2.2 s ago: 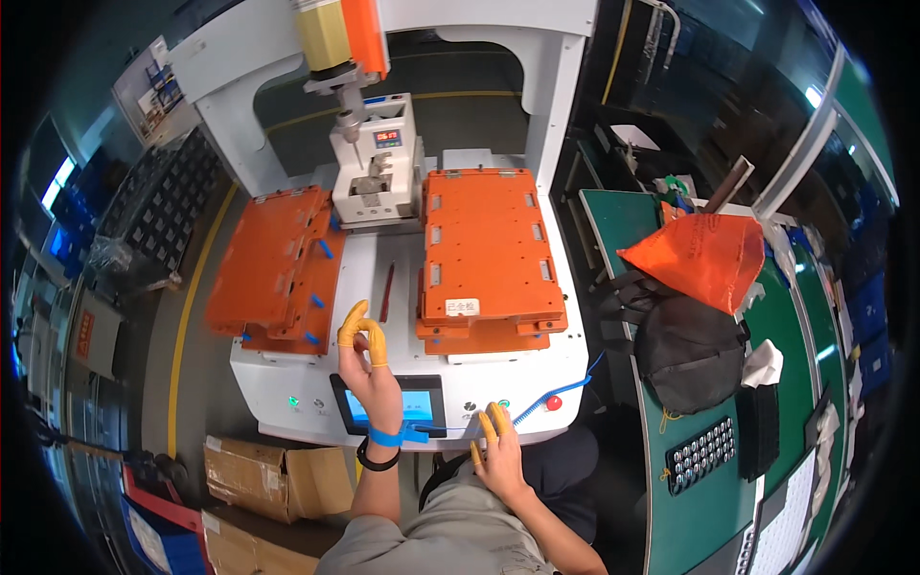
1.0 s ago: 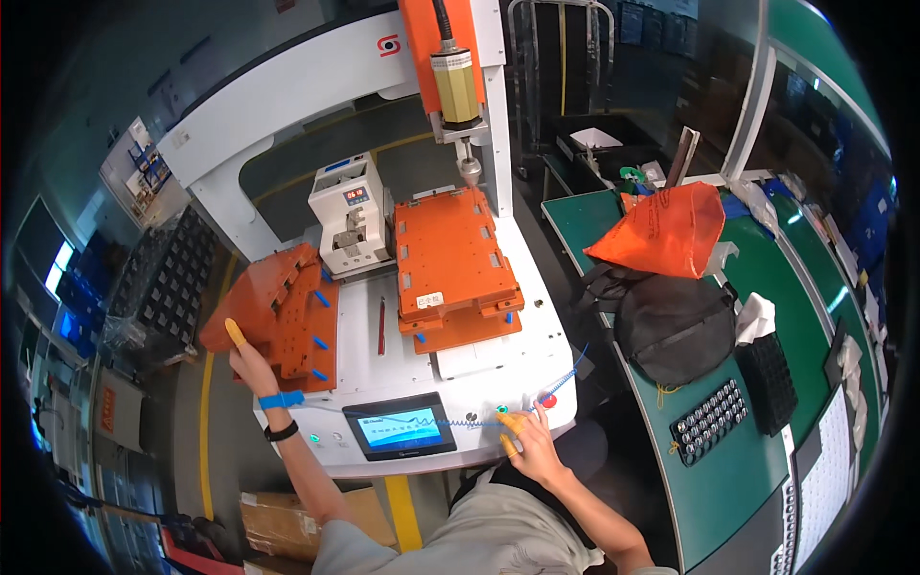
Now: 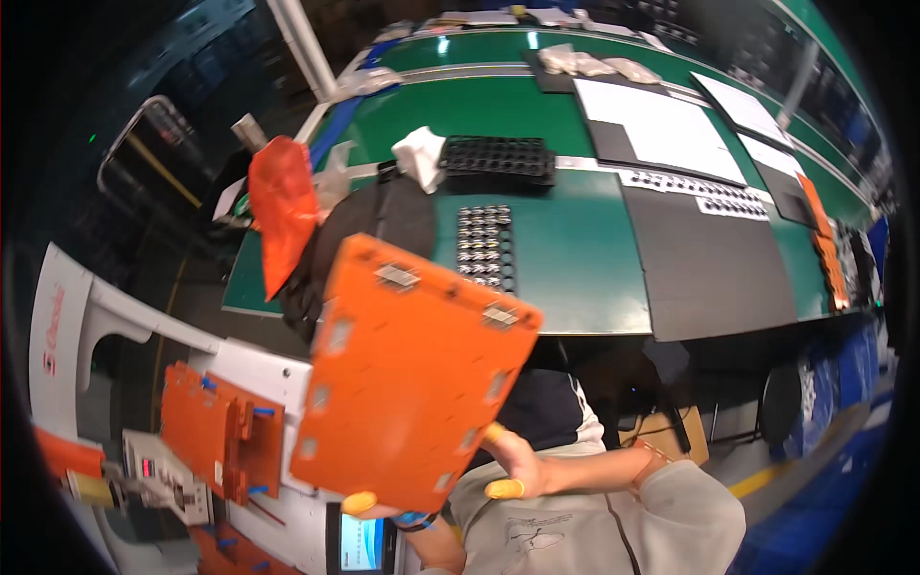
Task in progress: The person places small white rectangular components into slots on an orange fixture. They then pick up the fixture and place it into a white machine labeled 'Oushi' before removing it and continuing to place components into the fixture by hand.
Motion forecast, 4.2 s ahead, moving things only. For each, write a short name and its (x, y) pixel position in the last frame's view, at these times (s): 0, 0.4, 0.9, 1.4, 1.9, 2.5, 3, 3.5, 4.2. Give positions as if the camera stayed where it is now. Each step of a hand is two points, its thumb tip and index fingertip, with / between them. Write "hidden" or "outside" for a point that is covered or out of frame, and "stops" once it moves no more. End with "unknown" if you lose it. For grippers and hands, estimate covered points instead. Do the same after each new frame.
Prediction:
orange hinged fixture: (414, 377) (594, 305) (596, 279) (594, 264) (597, 263) (597, 263) (597, 263) (594, 261) (602, 234)
left hand: (365, 472)/(335, 459) (507, 386)/(517, 343) (552, 350)/(534, 326) (552, 336)/(531, 311) (560, 336)/(539, 310) (564, 334)/(541, 313) (565, 335)/(542, 314) (565, 341)/(542, 315) (572, 345)/(551, 321)
right hand: (484, 474)/(465, 405) (634, 345)/(621, 324) (637, 298)/(627, 295) (668, 216)/(670, 208) (663, 212)/(666, 201) (664, 212)/(667, 199) (660, 213)/(661, 200) (607, 325)/(592, 278) (624, 89)/(632, 86)

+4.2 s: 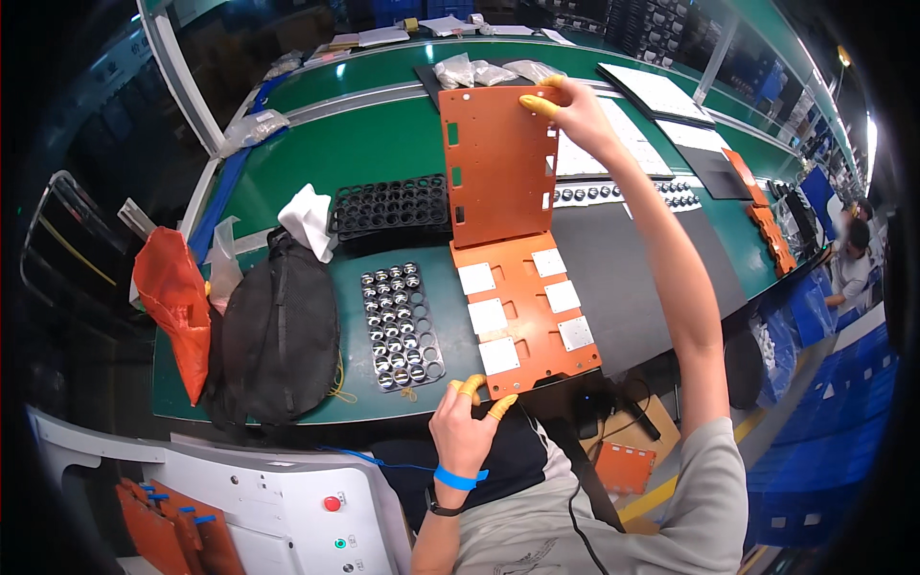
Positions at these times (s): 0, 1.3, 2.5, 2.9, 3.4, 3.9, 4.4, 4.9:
white square component with black lens: (549, 263) (546, 265) (627, 239) (624, 217) (621, 213) stops
white square component with black lens: (562, 296) (557, 306) (612, 270) stops
right hand: (522, 104)/(530, 97) (558, 268)/(569, 284) (631, 243)/(633, 228) (626, 219)/(629, 208) (623, 213)/(627, 202) (637, 222)/(642, 221) (639, 223)/(643, 219) (652, 227)/(653, 220)

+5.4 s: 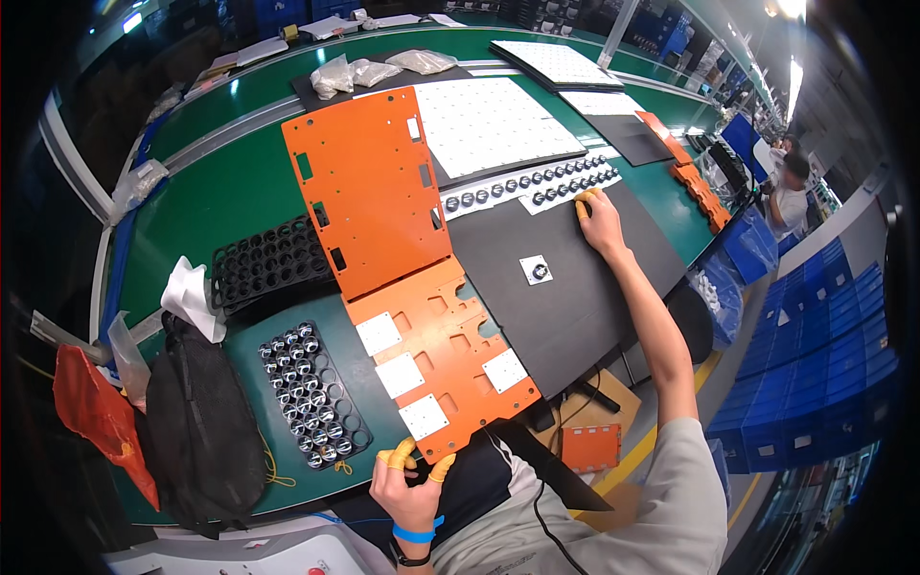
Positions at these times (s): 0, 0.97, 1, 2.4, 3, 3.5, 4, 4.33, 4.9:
white square component with black lens: (536, 270) (536, 270) (536, 270) (523, 208) stops
white square component with black lens: (505, 371) (505, 371) (505, 371) (505, 371) (505, 371) (507, 370) (524, 254) (521, 257) (510, 216)
right hand: (581, 205)/(579, 197) (538, 220)/(537, 213) (538, 220)/(536, 213) (525, 207)/(523, 189) (522, 207)/(521, 187) (509, 363)/(535, 363) (551, 256)/(551, 246) (531, 258)/(536, 241) (515, 218)/(520, 202)

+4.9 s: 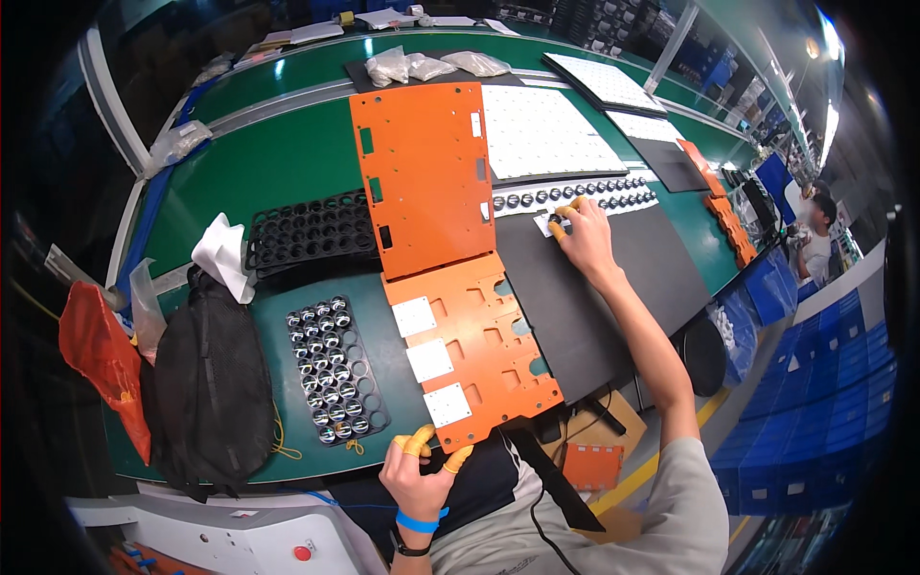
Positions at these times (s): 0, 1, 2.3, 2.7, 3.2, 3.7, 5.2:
white square component with black lens: (430, 359) (430, 359) (430, 359) (430, 359) (430, 359) hidden (534, 222)
left hand: (470, 447)/(430, 429) (473, 449)/(432, 430) (472, 450)/(434, 432) (472, 449)/(433, 432) (471, 449)/(432, 430) (437, 416)/(422, 425) (440, 407)/(425, 426)
right hand: (553, 226)/(561, 212) (552, 221)/(561, 205) (538, 205)/(525, 193) (540, 206)/(523, 193) (477, 300)/(492, 291) (430, 379)/(441, 365) (536, 221)/(544, 210)

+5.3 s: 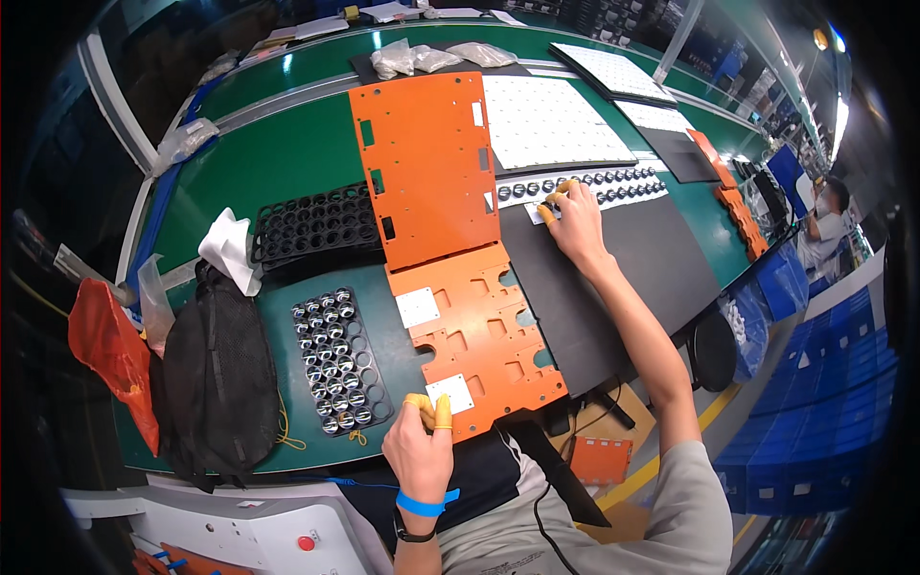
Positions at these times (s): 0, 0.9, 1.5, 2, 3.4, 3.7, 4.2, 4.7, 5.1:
white square component with black lens: (418, 306) (411, 308) (478, 260) (541, 253) (524, 207) stops
white square component with black lens: (451, 394) (451, 394) (451, 394) (451, 394) (453, 392) (464, 387) (452, 387) (447, 386) (476, 402)
left hand: (444, 400)/(429, 419) (438, 402)/(429, 413) (436, 398)/(429, 406) (437, 400)/(430, 409) (442, 396)/(436, 400) (449, 388)/(442, 387) (434, 394)/(431, 396) (420, 373)/(419, 393) (472, 389)/(477, 416)
right hand: (543, 210)/(551, 200) (419, 320)/(440, 312) (492, 251)/(497, 270) (546, 248)/(553, 236) (499, 292)/(509, 273) (492, 328)/(506, 319) (473, 330)/(494, 321) (458, 324)/(480, 316) (454, 311)/(474, 305)

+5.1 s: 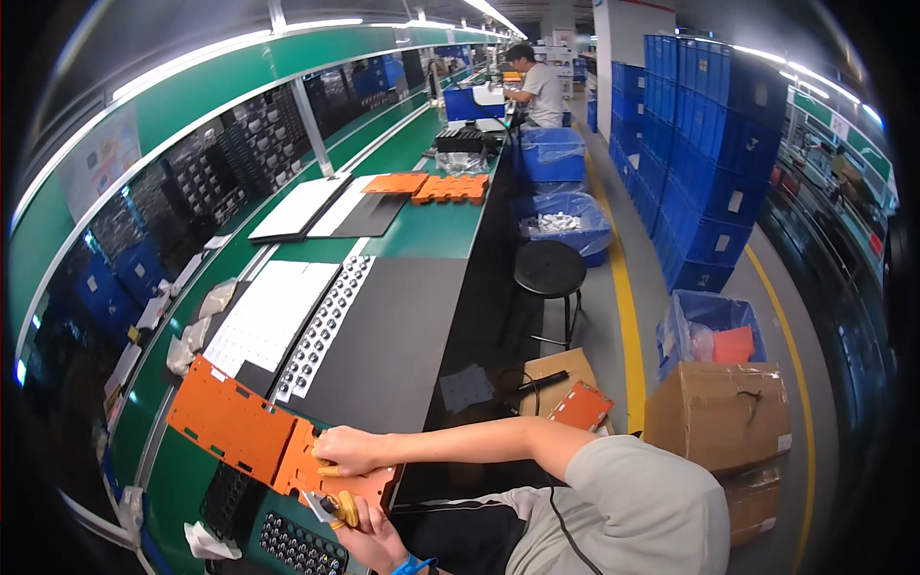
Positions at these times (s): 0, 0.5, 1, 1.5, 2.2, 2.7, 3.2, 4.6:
white square component with black lens: (319, 507) (318, 489) (320, 499) (351, 496) (310, 400) stops
left hand: (326, 503)/(338, 512) (330, 492)/(336, 498) (333, 498)/(341, 493) (342, 491)/(350, 480) (353, 485)/(364, 478) (353, 486)/(362, 477) (353, 485)/(363, 482) (359, 483)/(373, 485)
right hand: (326, 472)/(333, 458) (323, 464)/(333, 455) (327, 463)/(328, 455) (350, 495)/(332, 480) (310, 398)/(302, 392) (309, 397)/(302, 389) (273, 382)/(267, 358) (266, 376)/(266, 362)

